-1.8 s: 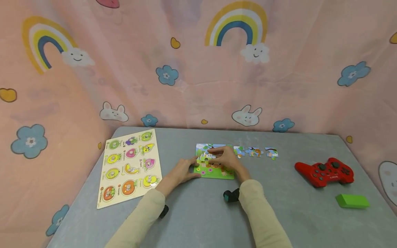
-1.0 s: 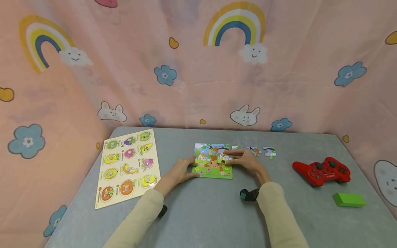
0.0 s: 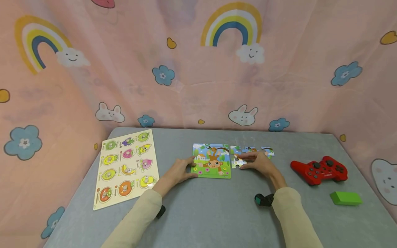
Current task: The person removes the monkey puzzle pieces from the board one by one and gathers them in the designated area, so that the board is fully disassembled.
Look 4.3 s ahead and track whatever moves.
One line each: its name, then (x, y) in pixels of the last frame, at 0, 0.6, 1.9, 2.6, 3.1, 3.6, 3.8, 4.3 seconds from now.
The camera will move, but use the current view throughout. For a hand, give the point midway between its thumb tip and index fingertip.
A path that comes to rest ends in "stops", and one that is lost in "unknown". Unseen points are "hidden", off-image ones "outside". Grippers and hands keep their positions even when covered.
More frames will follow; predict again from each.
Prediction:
right hand: (244, 161) (245, 162) (247, 160) (235, 157) (224, 156) (220, 157) stops

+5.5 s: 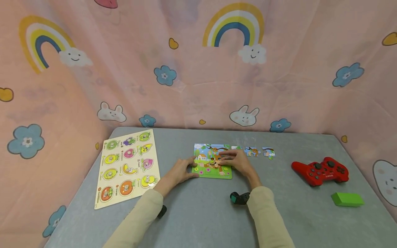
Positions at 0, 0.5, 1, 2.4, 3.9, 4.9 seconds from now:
puzzle piece with monkey face: (213, 161) (216, 160) (222, 162) (254, 165) (254, 165) hidden
right hand: (225, 158) (229, 158) (234, 159) (263, 162) (263, 162) (248, 159)

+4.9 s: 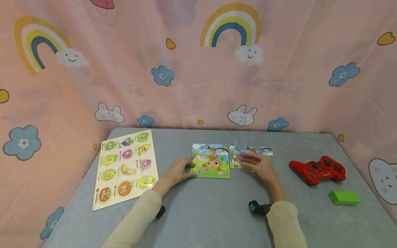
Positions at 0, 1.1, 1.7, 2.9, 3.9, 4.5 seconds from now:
blue-green puzzle edge piece: (223, 161) (223, 161) (223, 161) (226, 160) (242, 162) (254, 163)
right hand: (246, 158) (229, 158) (228, 159) (237, 159) (252, 161) (264, 162)

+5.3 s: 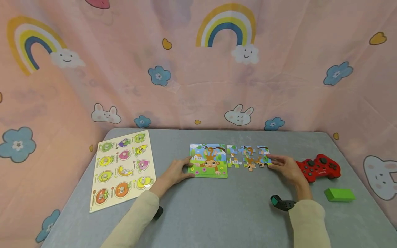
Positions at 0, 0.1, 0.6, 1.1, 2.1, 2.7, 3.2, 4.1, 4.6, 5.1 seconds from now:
right hand: (272, 160) (272, 160) (273, 162) (274, 163) (271, 160) (260, 157) (240, 159) (207, 161) (203, 165) (203, 166)

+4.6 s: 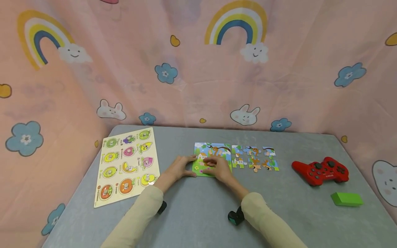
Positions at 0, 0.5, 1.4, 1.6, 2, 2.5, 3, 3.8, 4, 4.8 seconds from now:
green corner puzzle piece with flowers: (199, 169) (199, 169) (200, 168) (199, 168) (200, 166) (206, 168) (213, 169) (225, 172) (228, 172) (239, 176)
right hand: (208, 165) (208, 166) (207, 167) (207, 166) (212, 163) (217, 166) (223, 167) (235, 169) (238, 170) (248, 174)

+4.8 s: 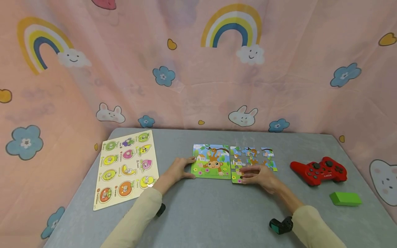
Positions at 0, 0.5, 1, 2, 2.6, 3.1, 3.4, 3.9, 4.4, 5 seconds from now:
green puzzle piece with grass: (212, 174) (212, 174) (212, 174) (212, 174) (212, 174) (211, 173) (211, 172) (211, 171) (212, 168) (226, 171)
right hand: (247, 175) (245, 177) (246, 177) (229, 167) (222, 166) (219, 169) (217, 170) (218, 168) (222, 166) (235, 168)

